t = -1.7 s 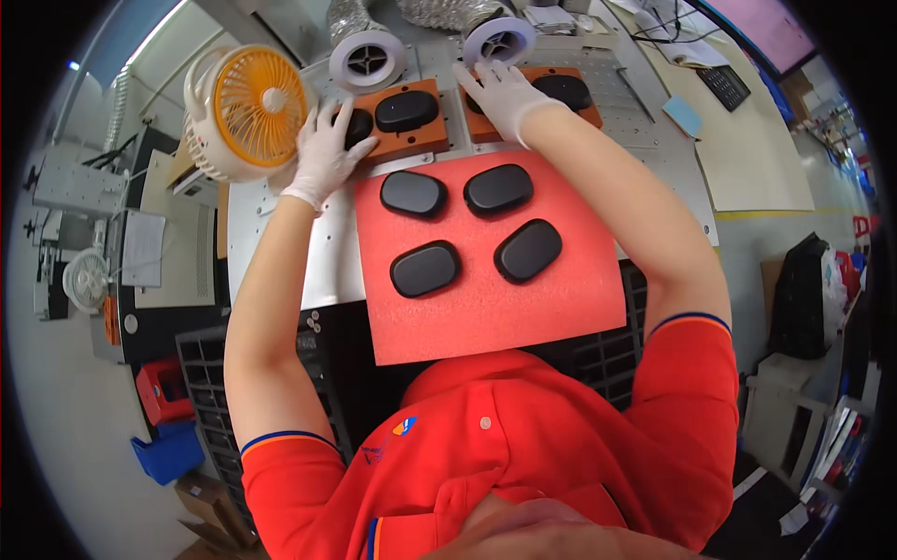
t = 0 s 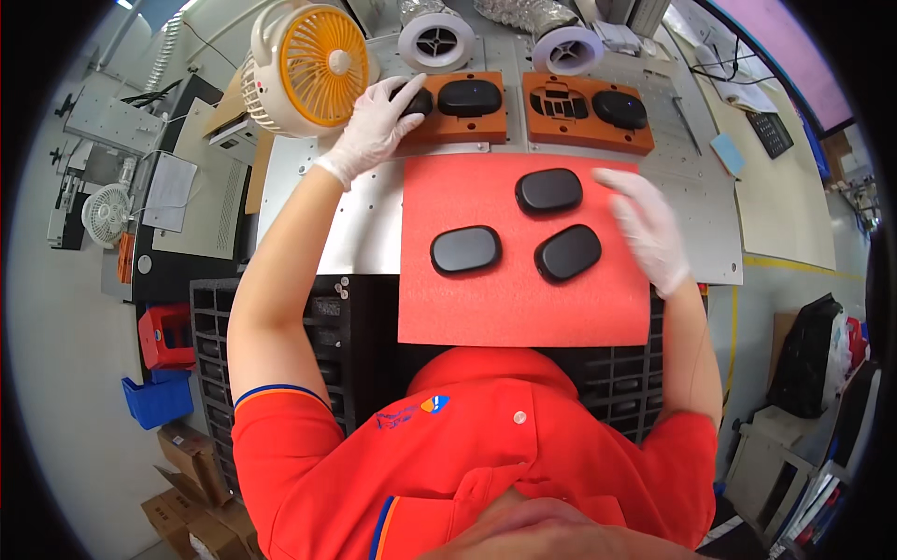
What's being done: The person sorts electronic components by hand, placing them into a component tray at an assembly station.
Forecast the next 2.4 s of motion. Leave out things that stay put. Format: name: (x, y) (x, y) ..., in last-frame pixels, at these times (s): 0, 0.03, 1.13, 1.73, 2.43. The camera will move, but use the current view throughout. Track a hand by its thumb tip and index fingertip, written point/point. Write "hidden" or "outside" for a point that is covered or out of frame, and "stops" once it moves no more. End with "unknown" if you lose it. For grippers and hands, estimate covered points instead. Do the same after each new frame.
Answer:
left hand: (430, 128)/(437, 86) (423, 118)/(431, 79) (500, 266)/(515, 223) (530, 240)/(536, 200) (477, 108)/(503, 77)
right hand: (634, 205)/(634, 169) (601, 204)/(597, 162) (575, 234)/(565, 184) (632, 213)/(621, 198) (629, 126)/(626, 76)

